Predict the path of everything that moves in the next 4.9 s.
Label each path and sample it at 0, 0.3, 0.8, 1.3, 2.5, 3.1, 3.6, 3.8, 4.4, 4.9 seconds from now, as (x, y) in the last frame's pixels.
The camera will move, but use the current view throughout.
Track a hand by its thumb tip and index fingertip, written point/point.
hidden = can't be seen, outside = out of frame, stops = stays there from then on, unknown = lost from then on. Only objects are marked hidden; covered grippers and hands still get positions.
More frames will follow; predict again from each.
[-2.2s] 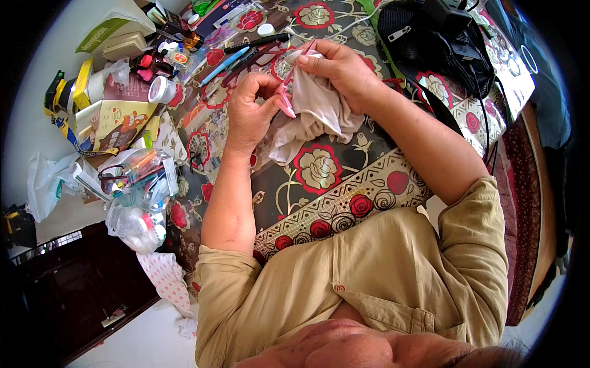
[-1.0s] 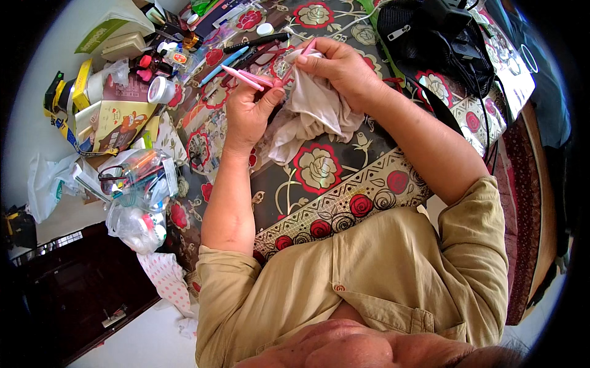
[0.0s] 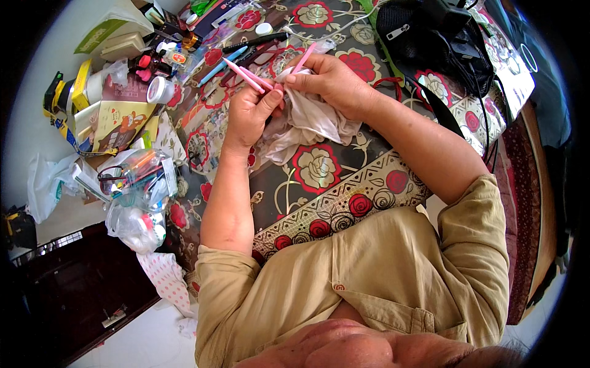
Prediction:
pink plastic drawing compass: (276, 86) (274, 88) (272, 92) (272, 91) (264, 82) (274, 86) stops
off-white cloth: (307, 118) (309, 109) (307, 116) (308, 112) (305, 116) (307, 119) (310, 103) (310, 108) (308, 118) (309, 105)
left hand: (279, 89)/(280, 92) (272, 87)/(277, 93) (262, 90)/(273, 95) (263, 89)/(275, 92) (258, 81)/(268, 87) (276, 87)/(280, 90) stops
right hand: (286, 78)/(282, 78) (298, 56)/(291, 57) (286, 76)/(281, 75) (292, 66)/(288, 65) (294, 94)/(274, 77) (285, 83)/(279, 78) (304, 46)/(298, 50) (297, 59)/(293, 60) (287, 83)/(284, 81) (304, 49)/(298, 52)

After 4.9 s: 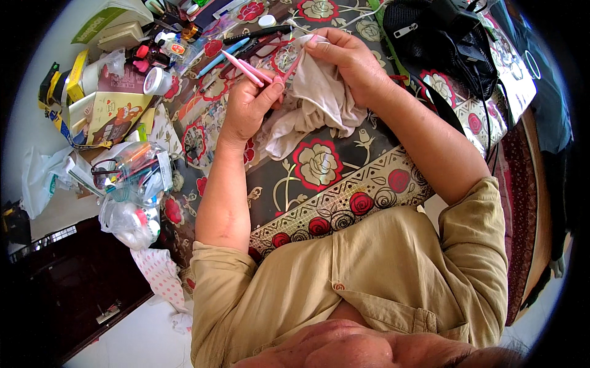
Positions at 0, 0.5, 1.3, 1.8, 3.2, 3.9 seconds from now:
pink plastic drawing compass: (276, 81) (278, 82) (268, 86) (270, 87) (290, 64) (280, 61)
off-white cloth: (312, 99) (311, 110) (305, 106) (304, 111) (318, 110) (318, 102)
left hand: (280, 81)/(281, 85) (282, 85)/(280, 85) (269, 85)/(270, 89) (269, 87)/(271, 91) (297, 68)/(302, 74) (288, 67)/(294, 70)
right hand: (309, 43)/(302, 45) (293, 68)/(290, 67) (296, 52)/(294, 53) (289, 60)/(287, 63) (309, 66)/(306, 55) (321, 45)/(319, 42)

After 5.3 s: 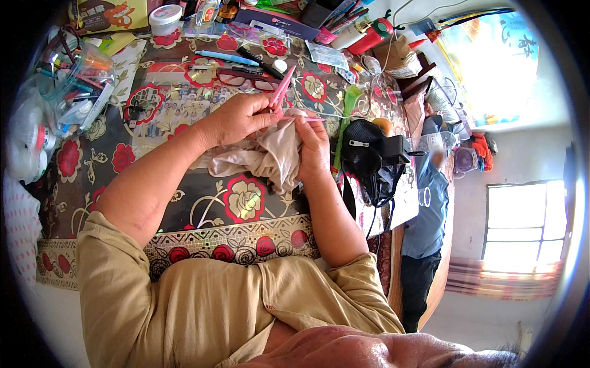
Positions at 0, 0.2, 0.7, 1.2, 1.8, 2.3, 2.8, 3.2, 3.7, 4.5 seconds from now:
left hand: (278, 117)/(280, 115) (273, 113)/(280, 103) (269, 106)/(284, 94) (278, 104)/(282, 88) (278, 120)/(278, 115) (274, 116)/(275, 114) stops
right hand: (299, 117)/(295, 113) (317, 113)/(309, 110) (316, 115)/(311, 107) (314, 115)/(311, 106) (294, 118)/(289, 113) (296, 118)/(293, 113) (314, 112)/(308, 109) (288, 121)/(285, 114) (310, 114)/(306, 110) (292, 119)/(288, 112)

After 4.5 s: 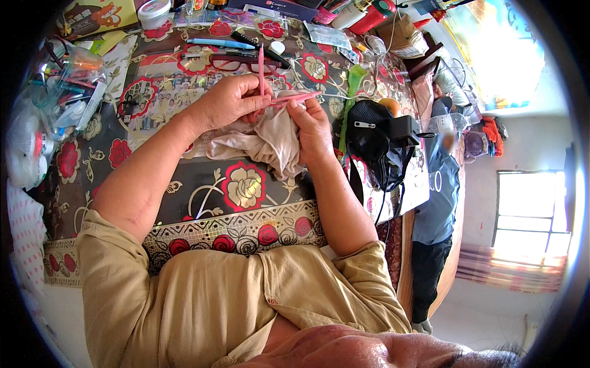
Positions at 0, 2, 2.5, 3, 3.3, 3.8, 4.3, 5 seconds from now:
pink plastic drawing compass: (267, 99) (265, 104) (266, 103) (258, 100) (254, 101) (254, 98) (261, 104) (260, 96)
left hand: (270, 100)/(269, 100) (269, 107)/(268, 106) (266, 108)/(265, 105) (255, 100)/(254, 99) (252, 99)/(253, 98) (257, 99)/(255, 100) (263, 104)/(261, 103) (258, 93)/(259, 94)
right hand: (291, 101)/(286, 94) (306, 94)/(302, 93) (282, 101)/(278, 97) (282, 93)/(277, 88) (292, 91)/(283, 85) (280, 95)/(279, 87) (285, 95)/(278, 92) (275, 100)/(271, 94)

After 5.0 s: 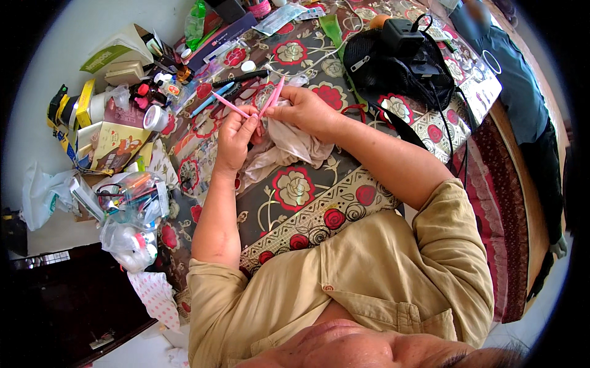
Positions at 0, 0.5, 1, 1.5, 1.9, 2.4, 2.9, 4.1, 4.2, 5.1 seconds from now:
off-white cloth: (288, 144) (290, 130) (288, 144) (290, 132) (290, 137) stops
right hand: (266, 111)/(264, 108) (277, 84)/(276, 86) (265, 110)/(261, 109) (277, 86)/(271, 88) (277, 101)/(268, 95) (276, 97)/(269, 93) (277, 98)/(270, 93) (277, 103)/(269, 96) stops

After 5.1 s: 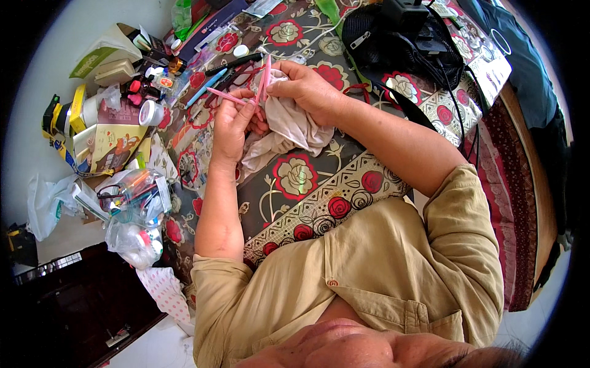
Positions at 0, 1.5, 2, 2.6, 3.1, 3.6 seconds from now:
left hand: (252, 100)/(253, 95) (247, 100)/(250, 95) (256, 103)/(254, 99) (251, 99)/(251, 98) (258, 101)/(253, 92) (254, 101)/(236, 81)
right hand: (268, 88)/(261, 80) (263, 95)/(257, 85) (271, 74)/(268, 69) (264, 97)/(258, 92) (266, 88)/(261, 85) (276, 66)/(272, 67)

